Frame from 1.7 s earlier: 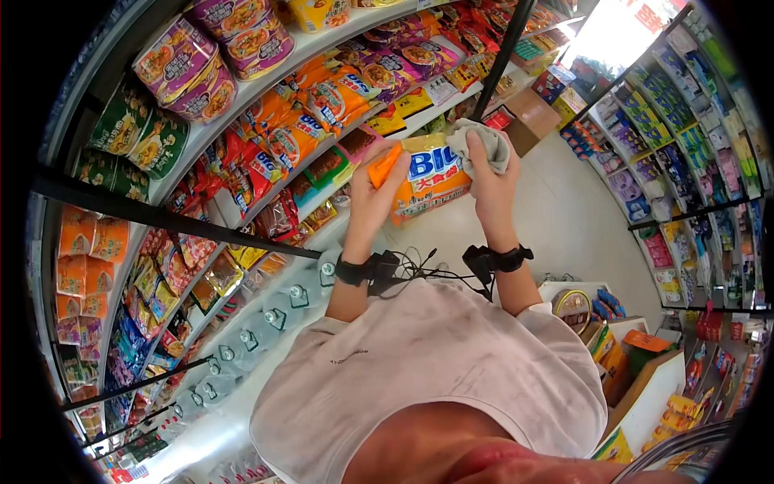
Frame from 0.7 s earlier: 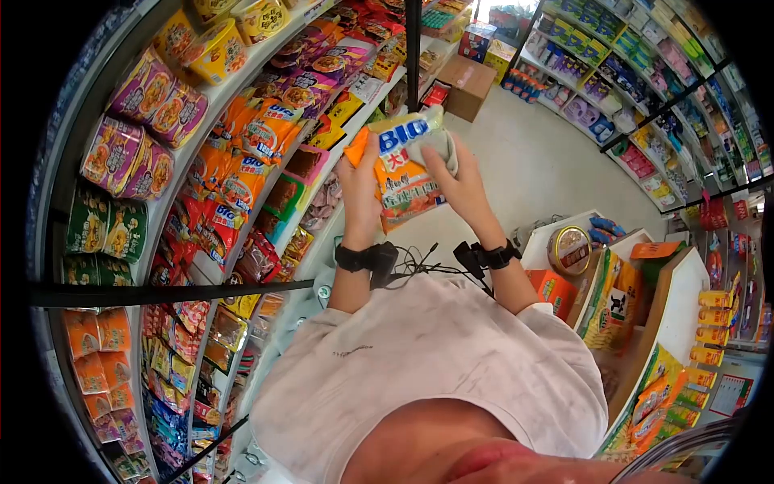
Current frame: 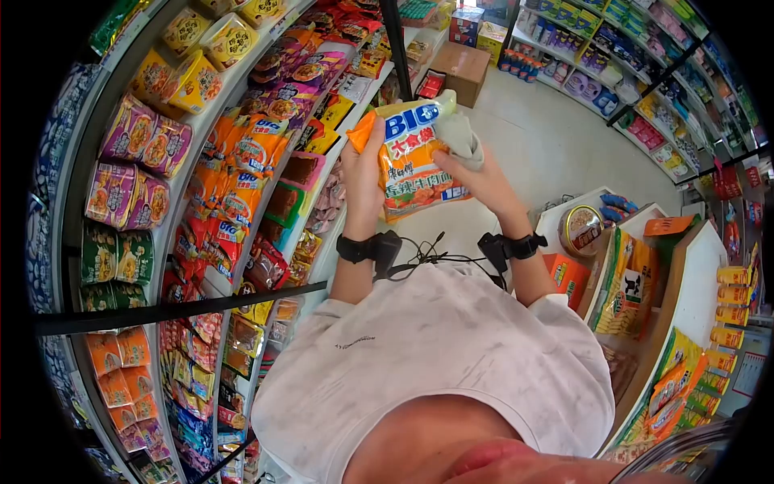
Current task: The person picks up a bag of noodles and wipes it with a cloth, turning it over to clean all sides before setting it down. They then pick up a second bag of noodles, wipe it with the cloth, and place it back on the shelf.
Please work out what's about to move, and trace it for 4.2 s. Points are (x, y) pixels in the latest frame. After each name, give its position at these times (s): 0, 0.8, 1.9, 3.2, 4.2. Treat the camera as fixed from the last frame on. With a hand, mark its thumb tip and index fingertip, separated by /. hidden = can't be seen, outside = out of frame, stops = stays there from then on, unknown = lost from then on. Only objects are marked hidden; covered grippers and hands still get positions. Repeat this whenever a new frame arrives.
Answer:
orange BIG noodle bag: (411, 159) (418, 180) (426, 134) (517, 106) (388, 129)
gray cloth: (458, 137) (441, 133) (477, 136) (540, 156) (450, 176)
left hand: (379, 121)/(384, 117) (387, 135)/(419, 125) (413, 133)/(411, 122) (519, 124)/(513, 113) (373, 140)/(382, 123)
right hand: (450, 146)/(441, 141) (420, 159)/(450, 93) (464, 150)/(461, 134) (529, 166)/(545, 122) (431, 170)/(438, 156)

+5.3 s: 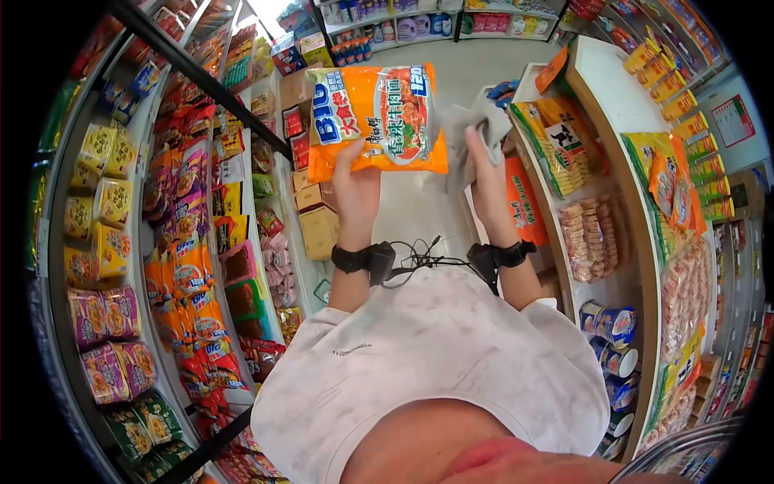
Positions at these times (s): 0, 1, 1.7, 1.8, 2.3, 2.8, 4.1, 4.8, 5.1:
orange BIG noodle bag: (375, 120) (448, 130) (483, 152) (494, 163) (484, 128) (476, 146) (521, 131) (536, 133) (511, 121)
gray cloth: (475, 137) (514, 154) (533, 147) (546, 138) (525, 154) (519, 158) (559, 142) (583, 162) (563, 155)
left hand: (355, 144)/(358, 126) (431, 138)/(424, 117) (492, 171)/(481, 141) (492, 179)/(482, 150) (472, 141)/(459, 123) (480, 171)/(462, 135) (495, 127)/(505, 113) (531, 134)/(518, 114) (506, 124)/(498, 111)
right hand: (471, 136)/(461, 125) (512, 143)/(501, 137) (531, 149)/(522, 138) (544, 141)/(538, 128) (527, 153)/(527, 130) (519, 157)/(510, 148) (558, 144)/(549, 130) (591, 161)/(584, 149) (561, 160)/(555, 147)

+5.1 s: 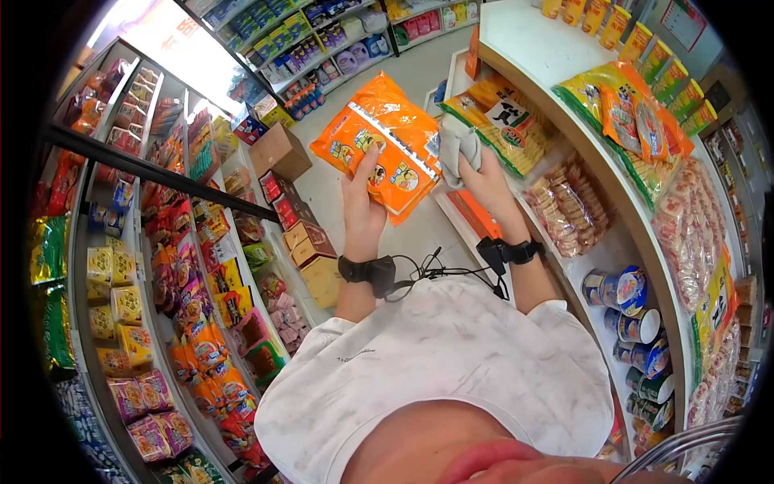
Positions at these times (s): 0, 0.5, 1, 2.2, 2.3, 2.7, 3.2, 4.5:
orange BIG noodle bag: (381, 144) (298, 181) (309, 208) (566, 199) (576, 196) (551, 167) (483, 146) (445, 158)
gray cloth: (457, 148) (424, 152) (397, 187) (585, 229) (595, 230) (542, 227) (486, 172) (513, 147)
left hand: (371, 152)/(368, 139) (281, 185)/(282, 173) (308, 216)/(311, 197) (549, 211)/(529, 167) (572, 229)/(554, 175) (521, 170)/(527, 155) (455, 144)/(479, 137) (418, 163)/(426, 140)
right hand: (453, 155)/(447, 143) (428, 154)/(423, 142) (388, 198)/(394, 190) (576, 224)/(586, 203) (585, 225)/(601, 204) (531, 238)/(566, 197) (474, 191)/(499, 147) (508, 146)/(494, 137)

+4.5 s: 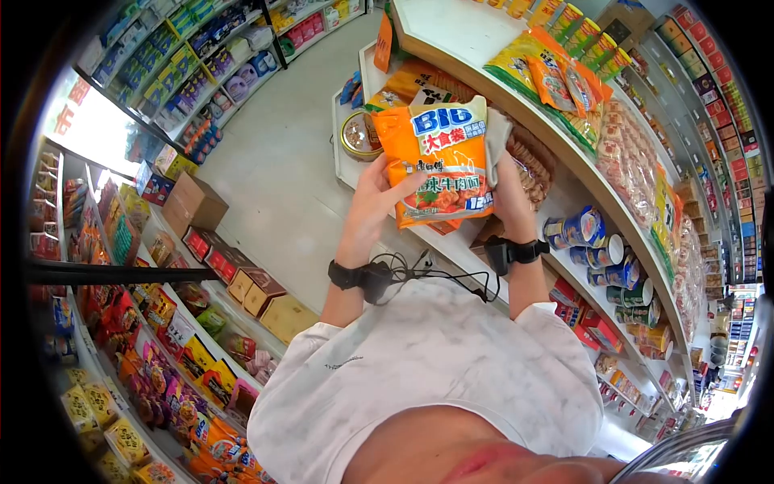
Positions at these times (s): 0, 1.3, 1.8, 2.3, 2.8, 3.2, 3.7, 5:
orange BIG noodle bag: (437, 163) (492, 117) (490, 121) (489, 137) (483, 140) (489, 172) (497, 145) (552, 160)
gray cloth: (497, 139) (546, 140) (543, 141) (539, 146) (567, 129) (547, 143) (556, 149) (589, 159)
left hand: (421, 176)/(412, 148) (494, 145)/(486, 123) (486, 150)/(479, 126) (485, 151)/(477, 130) (474, 138)/(468, 128) (485, 137)/(480, 133) (486, 124)/(484, 119) (575, 131)/(571, 128)
right hand: (496, 140)/(472, 132) (554, 133)/(539, 124) (551, 138)/(535, 131) (544, 142)/(534, 132) (578, 140)/(562, 128) (541, 140)/(537, 126) (558, 144)/(553, 135) (588, 161)/(588, 150)

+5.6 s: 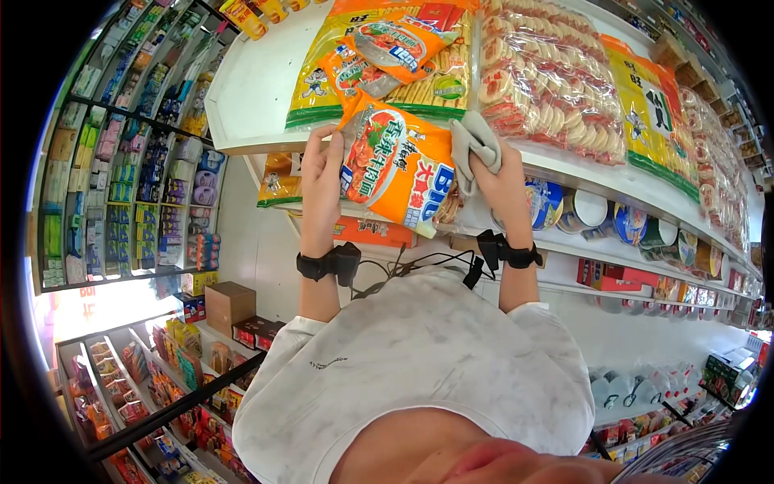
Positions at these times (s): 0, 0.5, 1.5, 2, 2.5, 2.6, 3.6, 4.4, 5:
orange BIG noodle bag: (397, 166) (396, 114) (451, 75) (443, 66) (443, 66) (443, 66) hidden hidden hidden
gray cloth: (475, 148) (479, 143) (537, 125) (462, 111) (412, 135) (392, 144) (290, 464) (291, 476) (287, 477)
left hand: (337, 138)/(341, 131) (336, 123)/(344, 116) (435, 101)/(439, 93) (330, 158)/(344, 140) (216, 364)/(216, 348) (224, 407)/(223, 394) outside outside outside
right hand: (470, 153)/(471, 132) (496, 137)/(473, 123) (524, 126)/(523, 109) (447, 113)/(457, 89) (400, 141)/(411, 109) (379, 152)/(388, 122) (272, 459)/(279, 467) (279, 475)/(288, 477) (276, 476)/(284, 478)

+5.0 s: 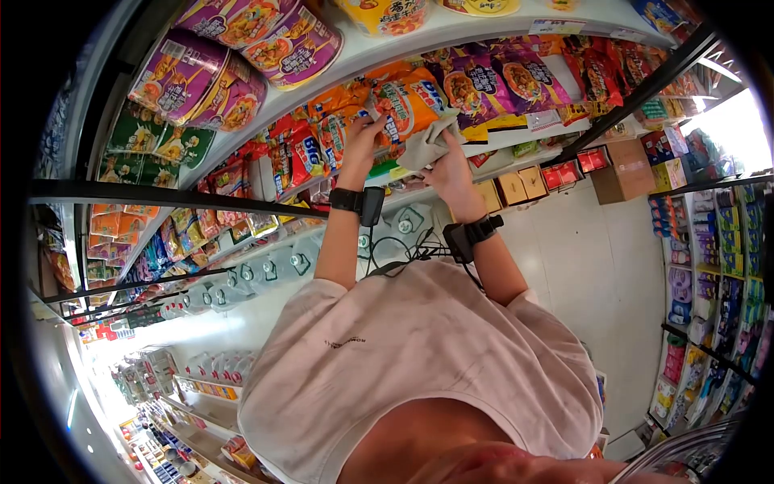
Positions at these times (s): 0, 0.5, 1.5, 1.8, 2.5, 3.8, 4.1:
gray cloth: (428, 143) (429, 154) (431, 314) (433, 353) (508, 392) (499, 402) (478, 379)
orange BIG noodle bag: (409, 106) (383, 138) (370, 289) (374, 339) (432, 380) (442, 352) (425, 360)
left hand: (383, 116)/(381, 120) (361, 156)/(354, 151) (326, 285)/(340, 260) (351, 300)/(369, 300) (394, 351)/(418, 349) (415, 342)/(432, 310) (399, 354)/(413, 321)
right hand: (447, 129)/(432, 126) (441, 149)/(420, 140) (419, 309)/(439, 289) (426, 349)/(440, 332) (508, 399)/(520, 378) (484, 404)/(506, 389) (471, 385)/(491, 363)

